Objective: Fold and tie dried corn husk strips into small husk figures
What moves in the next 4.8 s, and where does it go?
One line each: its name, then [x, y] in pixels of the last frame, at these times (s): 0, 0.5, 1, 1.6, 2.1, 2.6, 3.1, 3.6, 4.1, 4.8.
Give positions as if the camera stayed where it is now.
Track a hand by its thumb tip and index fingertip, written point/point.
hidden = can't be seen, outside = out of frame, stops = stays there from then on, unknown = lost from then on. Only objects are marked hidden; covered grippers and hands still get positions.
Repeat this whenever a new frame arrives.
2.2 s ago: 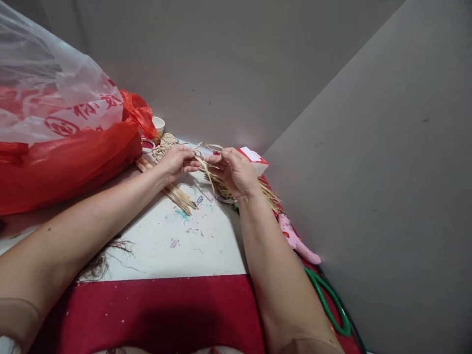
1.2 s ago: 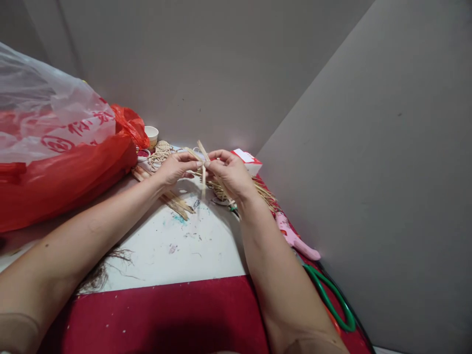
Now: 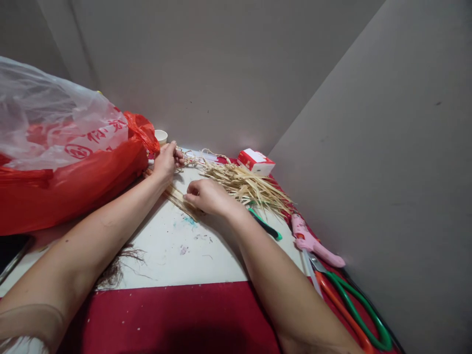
wide dried corn husk: hidden hidden [196, 156] [203, 170] [197, 175] [200, 165] [195, 168] [194, 174] [189, 177] [187, 168]
stack of dried corn husks: [176, 196] [186, 185] [190, 147] [183, 171] [170, 146] [168, 187] stops
left hand: [178, 140]/[176, 150] [183, 147]/[180, 156] [177, 145]/[177, 156] [193, 158]/[194, 156] [173, 160]/[175, 143] [199, 158]/[191, 167] [200, 165]/[197, 164] [198, 172]/[198, 172] [199, 169]/[197, 168] [195, 159]/[190, 158]
right hand: [188, 196]/[192, 199] [192, 184]/[197, 185] [209, 165]/[214, 168] [202, 168]/[207, 172] [197, 180]/[196, 172] [199, 172]/[197, 171] [195, 175]/[200, 173] [202, 171]/[203, 172] [199, 172]/[200, 174] [195, 188]/[195, 185]

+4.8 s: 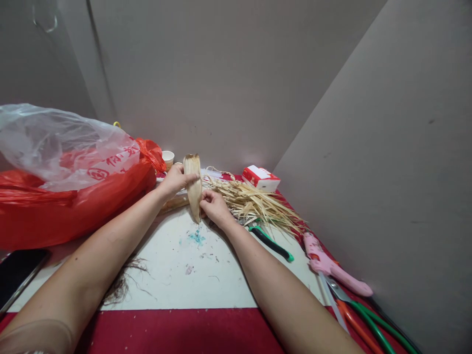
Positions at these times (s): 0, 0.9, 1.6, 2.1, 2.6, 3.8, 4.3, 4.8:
wide dried corn husk: [193, 186] [198, 195] [196, 196] [198, 193] [198, 193] [195, 185] [196, 191] [207, 197]
thin corn husk strip: hidden hidden hidden [212, 179] hidden [221, 171] [256, 167] hidden
left hand: [200, 177]/[196, 176] [204, 191]/[203, 190] [203, 191]/[201, 190] [205, 185]/[203, 186] [204, 182]/[201, 182] [191, 172]/[188, 171] [197, 176]/[194, 175] [211, 183]/[209, 183]
right hand: [201, 205]/[201, 202] [206, 189]/[209, 191] [204, 192]/[206, 196] [210, 188]/[213, 190] [203, 190]/[205, 196] [232, 169]/[235, 174] [276, 174]/[274, 171] [217, 184]/[220, 187]

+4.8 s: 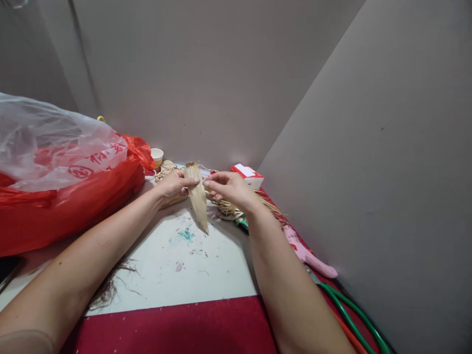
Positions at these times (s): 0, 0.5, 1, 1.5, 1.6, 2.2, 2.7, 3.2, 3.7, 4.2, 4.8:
wide dried corn husk: [197, 195] [198, 194] [198, 198] [200, 195] [200, 196] [197, 178] [195, 187] [199, 188] [202, 192] [202, 192] [184, 171]
left hand: [200, 181]/[199, 181] [203, 188]/[203, 185] [199, 191]/[198, 192] [201, 189]/[200, 190] [202, 191]/[200, 192] [195, 170]/[196, 172] [189, 173]/[187, 171] [200, 186]/[199, 183] [205, 185]/[202, 184] [206, 186]/[202, 186] [184, 169]/[181, 167]
right hand: [207, 182]/[209, 185] [201, 190]/[206, 193] [204, 191]/[205, 196] [205, 189]/[206, 194] [207, 189]/[208, 194] [230, 169]/[234, 173] [265, 170]/[265, 172] [206, 183]/[206, 186] [204, 182]/[210, 184] [207, 185]/[210, 188] [259, 167]/[262, 165]

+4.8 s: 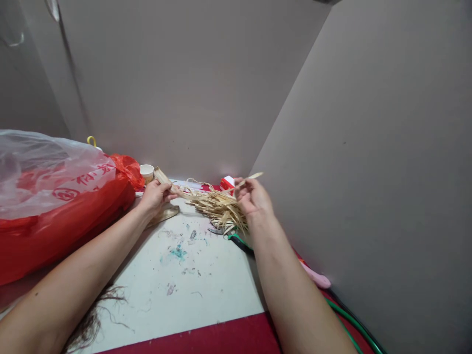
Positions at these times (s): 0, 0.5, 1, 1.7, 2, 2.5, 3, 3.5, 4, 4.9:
wide dried corn husk: [174, 188] [186, 202] [193, 209] [191, 209] [190, 207] [194, 200] [178, 186] [189, 199] [197, 211] [196, 213]
left hand: [173, 185]/[171, 184] [181, 190]/[180, 191] [197, 204]/[194, 198] [193, 205]/[194, 199] [193, 205]/[193, 198] [194, 195]/[192, 186] [176, 178]/[171, 176] [188, 188]/[185, 188] [197, 202]/[194, 198] [192, 204]/[191, 206]
right hand: [244, 181]/[246, 180] [233, 193]/[233, 195] [193, 201]/[197, 203] [192, 202]/[198, 204] [192, 201]/[197, 203] [200, 200]/[203, 200] [274, 165]/[279, 167] [217, 187]/[215, 189] [193, 201]/[199, 202] [196, 203]/[197, 208]

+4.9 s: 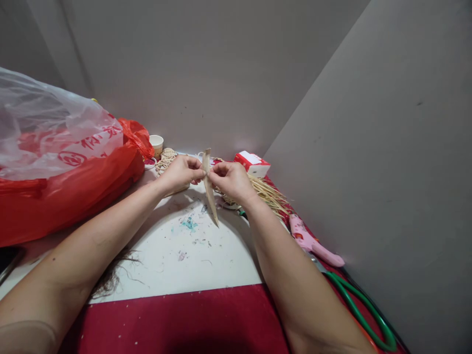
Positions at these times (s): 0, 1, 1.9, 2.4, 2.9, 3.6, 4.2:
wide dried corn husk: [209, 186] [193, 157] [210, 170] [210, 172] [186, 149] [213, 161] hidden
left hand: [205, 176]/[204, 178] [195, 156]/[189, 157] [213, 175]/[209, 167] [211, 170]/[207, 160] [189, 152]/[185, 146] [218, 172]/[212, 154] [178, 184]/[177, 182]
right hand: [209, 175]/[209, 180] [326, 141]/[329, 142] [209, 170]/[212, 172] [213, 171]/[214, 174] unknown

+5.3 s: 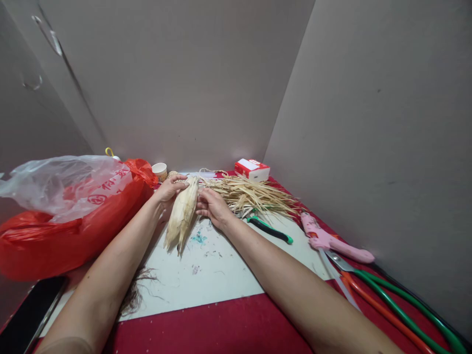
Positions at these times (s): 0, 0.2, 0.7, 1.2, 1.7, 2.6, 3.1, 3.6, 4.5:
stack of dried corn husks: [181, 214] [178, 219] [160, 207] hidden hidden [155, 218] hidden hidden hidden
dark-tipped corn husk piece: hidden hidden [207, 216] [204, 215] [197, 217] [197, 211] [181, 243] stops
narrow corn husk piece: hidden hidden hidden hidden hidden [170, 201] [185, 189] [199, 206] [198, 210]
left hand: [191, 185]/[186, 179] [195, 189]/[191, 180] [176, 185]/[176, 175] [202, 185]/[194, 191] [196, 182]/[190, 188] [181, 178]/[180, 180] [189, 178]/[186, 177] [200, 195]/[193, 193] [197, 196]/[191, 195]
right hand: [197, 190]/[199, 192] [190, 196]/[193, 190] [197, 198]/[199, 192] [197, 192]/[199, 195] [196, 194]/[197, 196] [211, 188]/[214, 189] [193, 195]/[195, 195] [197, 192]/[200, 194] [197, 197]/[198, 199]

